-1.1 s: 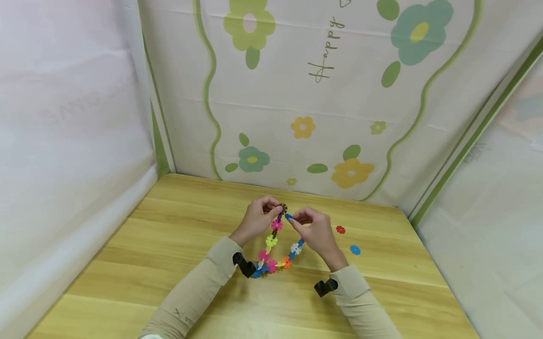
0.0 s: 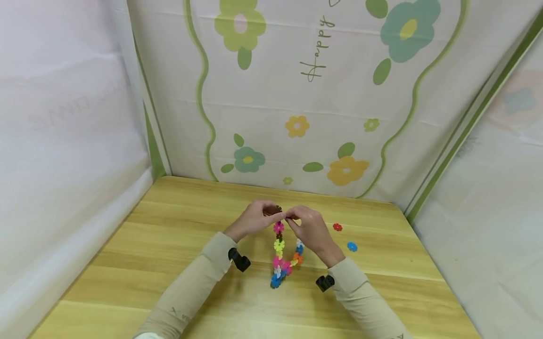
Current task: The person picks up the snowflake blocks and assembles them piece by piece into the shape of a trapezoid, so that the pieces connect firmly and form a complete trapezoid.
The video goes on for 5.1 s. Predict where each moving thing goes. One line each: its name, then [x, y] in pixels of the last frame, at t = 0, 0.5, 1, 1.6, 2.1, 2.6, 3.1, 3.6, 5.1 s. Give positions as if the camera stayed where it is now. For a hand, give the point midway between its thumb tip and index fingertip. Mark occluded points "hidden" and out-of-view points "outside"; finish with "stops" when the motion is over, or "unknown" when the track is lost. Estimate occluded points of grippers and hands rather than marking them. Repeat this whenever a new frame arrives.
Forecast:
red snowflake block: [338, 227] [337, 226] [337, 226] [337, 232] [319, 219] [292, 218] [288, 219] [286, 218] [277, 227]
left hand: [284, 216] [278, 219] [276, 217] [277, 217] [278, 214] [277, 213] [276, 214] [277, 215] [275, 226]
right hand: [285, 220] [316, 219] [337, 231] [339, 236] [321, 221] [292, 220] [288, 221] [286, 221] [335, 228]

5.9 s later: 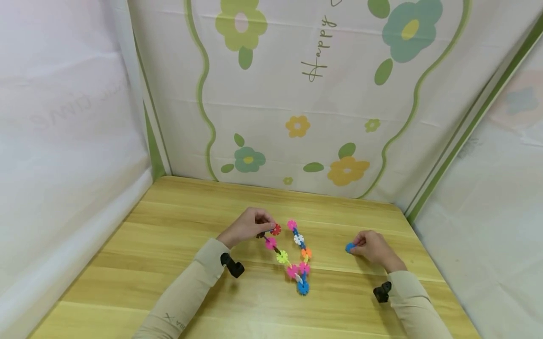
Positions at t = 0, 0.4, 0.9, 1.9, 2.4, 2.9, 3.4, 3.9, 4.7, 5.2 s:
multicolored snowflake block assembly: [290, 257] [291, 257] [290, 258] [292, 257] [289, 258] [285, 262] [279, 264] [276, 267] stops
red snowflake block: [277, 229] [276, 230] [275, 231] [275, 229] [272, 233] [265, 232] [258, 232] stops
blue snowflake block: [350, 248] [320, 235] [288, 228] [283, 228] [278, 231] [271, 234] [266, 232] stops
left hand: [274, 227] [275, 228] [273, 228] [274, 226] [271, 230] [273, 237] [267, 236] stops
right hand: [353, 250] [324, 237] [291, 231] [291, 227] [286, 227] [280, 228] [278, 230] [276, 235] stops

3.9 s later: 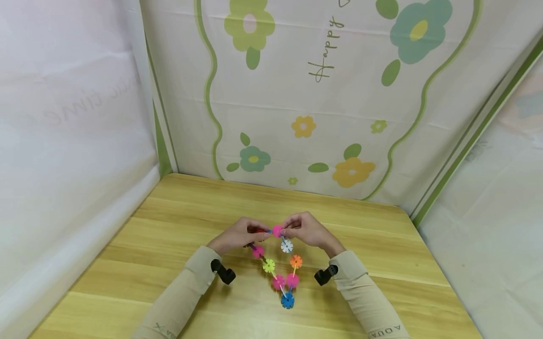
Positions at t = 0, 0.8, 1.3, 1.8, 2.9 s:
multicolored snowflake block assembly: [279, 266] [281, 267] [281, 268] [282, 271] [282, 245]
right hand: [280, 234] [281, 237] [282, 237] [282, 240] [305, 243]

